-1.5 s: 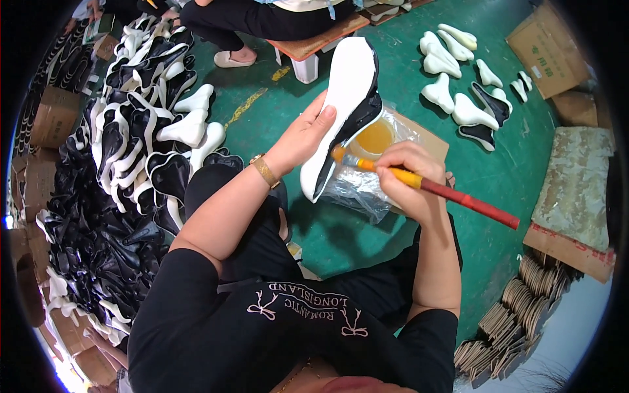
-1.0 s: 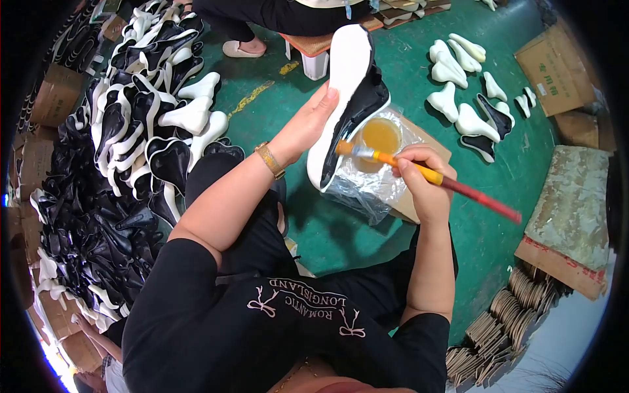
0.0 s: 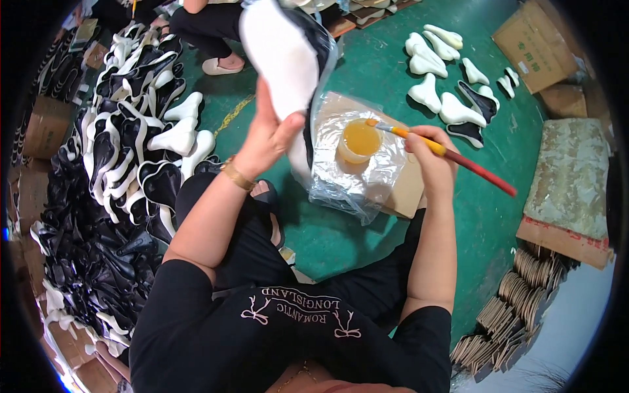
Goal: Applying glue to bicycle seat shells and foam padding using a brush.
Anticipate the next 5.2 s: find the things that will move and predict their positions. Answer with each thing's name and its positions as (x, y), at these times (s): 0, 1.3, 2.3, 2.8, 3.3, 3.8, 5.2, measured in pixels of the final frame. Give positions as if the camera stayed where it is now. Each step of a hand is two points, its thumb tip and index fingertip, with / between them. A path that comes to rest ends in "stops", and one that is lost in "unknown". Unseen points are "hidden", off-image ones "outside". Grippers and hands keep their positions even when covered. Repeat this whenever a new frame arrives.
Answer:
red and yellow glue brush: (440, 150) (447, 150) (435, 146) (433, 166) (428, 193) (396, 184) (445, 151)
white foam bicycle seat with black shell: (293, 79) (287, 180) (307, 166) (305, 168) (307, 156) (292, 135) (298, 118)
left hand: (300, 116)/(280, 78) (327, 151)/(334, 124) (326, 140)/(335, 113) (334, 141)/(344, 117) (326, 123)/(332, 100) (302, 97)/(297, 73) (264, 119)/(272, 94)
right hand: (408, 137)/(411, 134) (410, 137)/(409, 138) (400, 138)/(401, 135) (399, 165)/(401, 161) (386, 197)/(388, 194) (375, 182)/(373, 180) (413, 140)/(417, 135)

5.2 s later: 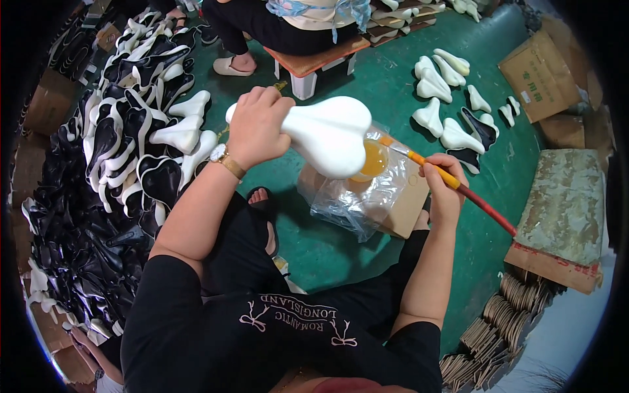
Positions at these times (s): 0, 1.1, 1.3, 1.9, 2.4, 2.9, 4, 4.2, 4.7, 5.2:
red and yellow glue brush: (450, 181) (457, 186) (444, 184) (471, 203) (471, 183) (453, 156) (458, 163) (466, 168) (470, 177) (449, 190)
white foam bicycle seat with black shell: (314, 133) (330, 127) (332, 121) (379, 75) hidden hidden (415, 47) stops
white foam bicycle seat with black shell: hidden hidden hidden hidden hidden (171, 248) (197, 261) (172, 233) (174, 112) (286, 127)
left hand: (281, 129)/(292, 106) (292, 128)/(301, 102) (289, 126)/(297, 99) (354, 83)/(365, 82) (210, 96)/(219, 93) (203, 240)/(182, 227) (194, 255)/(183, 254) (171, 239)/(169, 234) (152, 126)/(193, 117) (268, 114)/(297, 137)
right hand: (422, 167)/(426, 163) (426, 167)/(432, 162) (426, 168)/(431, 165) (447, 185)/(449, 184) (465, 176)/(465, 169) (447, 143)/(442, 142) (458, 150)/(454, 151) (461, 154)/(457, 152) (455, 162)/(454, 159) (427, 173)/(428, 169)

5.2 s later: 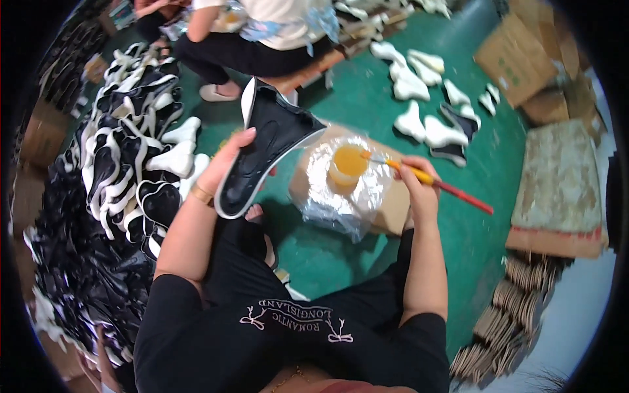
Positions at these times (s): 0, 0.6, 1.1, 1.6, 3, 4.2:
red and yellow glue brush: (428, 179) (424, 170) (418, 177) (421, 176) (407, 179) (411, 174)
white foam bicycle seat with black shell: (267, 140) (301, 186) (303, 181) (306, 171) (322, 153) (330, 140)
left hand: (251, 131)/(278, 149) (283, 176)/(291, 193) (286, 172)/(293, 194) (294, 179)/(306, 165) (319, 190)/(315, 140) (323, 134)/(329, 127)
right hand: (403, 167)/(404, 163) (396, 159)/(395, 156) (388, 171)/(389, 167) (387, 172)/(388, 170) (371, 175)/(371, 173) (379, 166)/(379, 164)

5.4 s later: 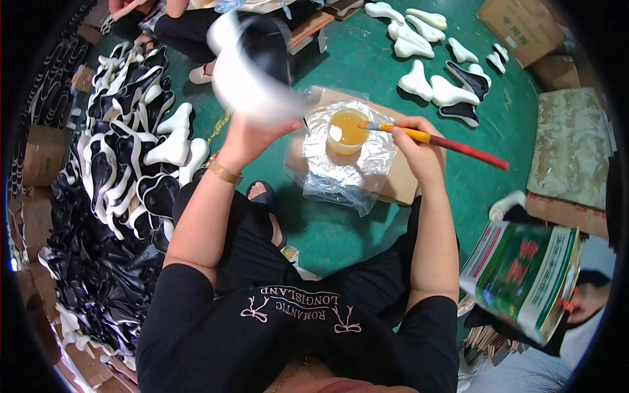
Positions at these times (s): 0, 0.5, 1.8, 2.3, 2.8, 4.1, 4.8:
red and yellow glue brush: (430, 139) (428, 133) (424, 127) (419, 146) (413, 175) (446, 139) (450, 150)
white foam bicycle seat with black shell: (255, 74) (250, 130) (302, 158) (311, 159) (308, 144) (305, 111) (317, 121)
left hand: (286, 116)/(281, 86) (306, 129)/(306, 102) (304, 130)/(316, 109) (313, 134)/(324, 106) (305, 118)/(312, 92) (255, 125)/(253, 96) (271, 129)/(271, 100)
right hand: (395, 128)/(398, 126) (391, 121)/(392, 117) (386, 124)/(388, 121) (384, 145)/(386, 141) (367, 181)/(368, 176) (420, 127)/(424, 119) (409, 136)/(413, 129)

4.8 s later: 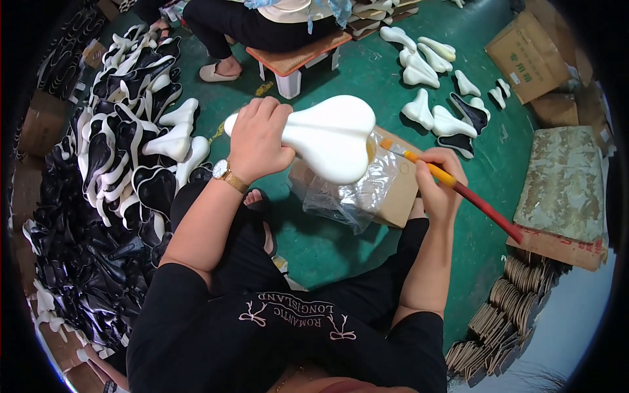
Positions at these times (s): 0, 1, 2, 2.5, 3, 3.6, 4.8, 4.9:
red and yellow glue brush: (450, 181) (482, 202) (438, 132) (427, 145) (427, 128) (441, 158) (427, 173) (435, 174)
white foam bicycle seat with black shell: (316, 136) (452, 38) (495, 93) stops
white foam bicycle seat with black shell: hidden hidden (214, 230) (177, 200) (49, 265) (265, 138) (305, 182) (306, 178)
left hand: (283, 140)/(288, 112) (423, 25)/(410, 3) (208, 227)/(197, 222) (164, 197)/(174, 192) (44, 282)/(34, 236) (239, 112)/(287, 124) (303, 165)/(316, 182) (303, 164)/(317, 178)
right hand: (414, 164)/(418, 158) (464, 181)/(469, 176) (436, 130)/(434, 119) (435, 141)/(430, 143) (445, 137)/(435, 132) (414, 148)/(417, 140) (394, 159)/(397, 154) (397, 170)/(398, 164)

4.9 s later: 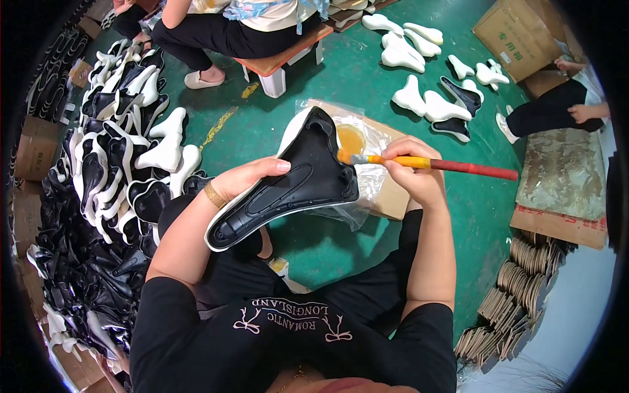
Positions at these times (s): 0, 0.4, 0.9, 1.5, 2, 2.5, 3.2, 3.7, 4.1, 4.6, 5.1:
red and yellow glue brush: (429, 163) (429, 163) (415, 143) (425, 150) (425, 147) (424, 144) (395, 186) (390, 189) (419, 145) (424, 146) (430, 140)
white foam bicycle seat with black shell: (293, 180) (292, 172) (287, 161) (293, 158) (294, 140) (303, 136) (306, 128) (308, 122) (265, 99) (246, 127) (266, 186)
left hand: (288, 165)/(305, 178) (289, 169)/(304, 152) (286, 167)/(294, 136) (290, 190)/(298, 138) (296, 171)/(290, 127) (310, 172)/(298, 126) unknown
right hand: (388, 162)/(389, 156) (388, 165)/(388, 162) (380, 142)/(382, 139) (386, 155)/(385, 150) (383, 139)/(385, 137) (391, 137)/(391, 133) (344, 185)/(343, 179) (346, 184)/(345, 177) (384, 141)/(386, 137) (386, 137)/(387, 135) (392, 136)/(391, 136)

